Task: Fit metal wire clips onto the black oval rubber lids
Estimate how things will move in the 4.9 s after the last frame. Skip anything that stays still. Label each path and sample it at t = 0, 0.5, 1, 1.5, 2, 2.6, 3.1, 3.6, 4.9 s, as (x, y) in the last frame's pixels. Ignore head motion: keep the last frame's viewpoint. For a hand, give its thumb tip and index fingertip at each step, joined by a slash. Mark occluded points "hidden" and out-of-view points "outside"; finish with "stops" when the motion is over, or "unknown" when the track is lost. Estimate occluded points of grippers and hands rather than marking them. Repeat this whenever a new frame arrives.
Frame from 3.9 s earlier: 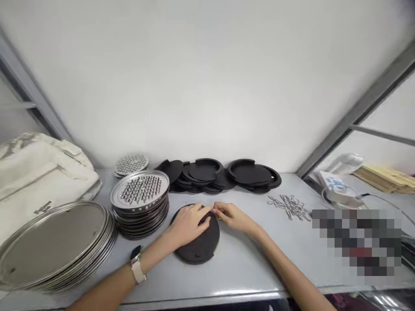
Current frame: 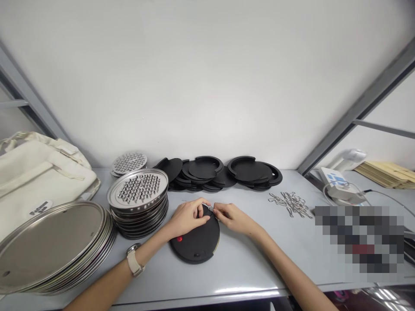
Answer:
left hand: (208, 218)/(210, 208) (207, 218)/(211, 208) (207, 219)/(211, 208) (207, 219)/(210, 209) (207, 218)/(205, 212) (207, 218)/(205, 215) stops
right hand: (215, 211)/(222, 220) (215, 211)/(220, 220) (216, 211)/(222, 220) (219, 215)/(226, 220) (218, 208)/(220, 213) (214, 209)/(217, 217) (213, 209)/(219, 219) (217, 201)/(217, 206) (213, 209)/(219, 217)

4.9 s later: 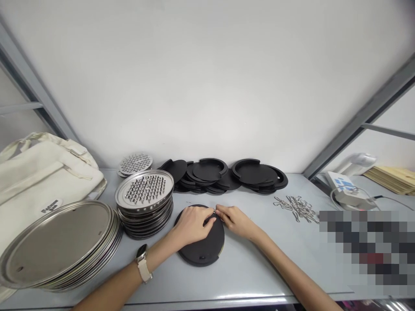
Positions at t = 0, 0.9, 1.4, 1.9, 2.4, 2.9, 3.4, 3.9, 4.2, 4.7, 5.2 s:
right hand: (218, 211)/(224, 219) (218, 209)/(214, 211) (217, 209)/(215, 211) (216, 209)/(217, 214) (217, 209)/(217, 215) (217, 210)/(216, 215) (217, 211)/(217, 216) (217, 211)/(217, 218) (218, 210)/(217, 216) (218, 211)/(218, 215) (223, 209)/(222, 211)

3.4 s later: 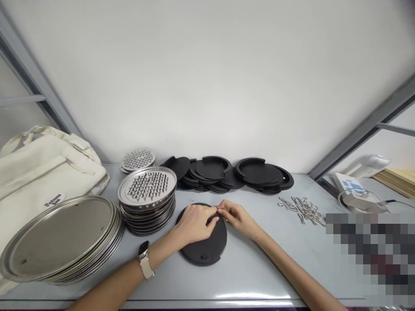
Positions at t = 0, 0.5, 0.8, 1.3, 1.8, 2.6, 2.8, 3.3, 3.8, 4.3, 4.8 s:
metal wire clip: (217, 210) (218, 209) (218, 209) (218, 210) (225, 207) (221, 215) (223, 218) stops
left hand: (216, 218)/(215, 216) (216, 219)/(214, 217) (216, 218)/(215, 217) (217, 218)/(214, 219) (212, 211)/(207, 214) (218, 225)/(216, 224) (218, 225)/(217, 223) (218, 225)/(213, 225) stops
right hand: (220, 210)/(220, 215) (221, 210)/(221, 217) (221, 209)/(221, 215) (222, 210)/(221, 214) (227, 208)/(225, 210) (219, 214)/(220, 215) (219, 215)/(222, 218) (221, 217)/(222, 218) (225, 222)/(225, 218) (225, 226)/(226, 218) (226, 226)/(225, 219)

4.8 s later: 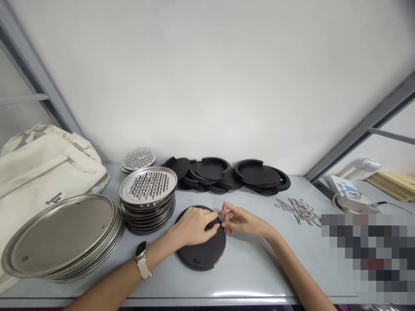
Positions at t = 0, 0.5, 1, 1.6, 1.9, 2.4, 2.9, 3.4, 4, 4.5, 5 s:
metal wire clip: (222, 219) (221, 219) (221, 221) (221, 222) (221, 222) (221, 223) (228, 220) (234, 197) (236, 199) (230, 206) (221, 215)
right hand: (225, 225)/(224, 218) (226, 224)/(223, 218) (226, 228)/(224, 217) (225, 229)/(224, 218) (225, 230)/(222, 220) (223, 219)/(225, 221) (228, 209)/(229, 216) (235, 194)/(237, 203) (230, 198)/(234, 203) (227, 207)/(228, 211) (222, 217)/(220, 222)

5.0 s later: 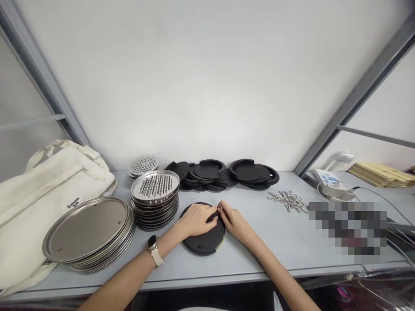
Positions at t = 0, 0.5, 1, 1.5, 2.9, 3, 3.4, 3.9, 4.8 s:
metal wire clip: (219, 207) (219, 210) (219, 211) (219, 211) (220, 212) stops
left hand: (216, 218)/(213, 217) (216, 218)/(213, 217) (216, 218)/(213, 218) (216, 218)/(211, 219) (218, 222)/(220, 213) (219, 222)/(222, 215) stops
right hand: (220, 209)/(219, 213) (221, 212)/(219, 216) (221, 213)/(222, 219) (221, 212)/(225, 223) (222, 214)/(227, 226) (223, 214)/(224, 226) (223, 215)/(226, 228) (224, 217)/(224, 227) (223, 216)/(227, 228)

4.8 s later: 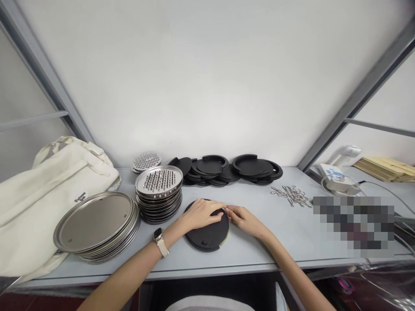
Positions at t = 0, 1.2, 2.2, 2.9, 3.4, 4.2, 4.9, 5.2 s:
left hand: (221, 214)/(227, 210) (222, 214)/(222, 212) (221, 213)/(219, 204) (221, 213)/(214, 215) stops

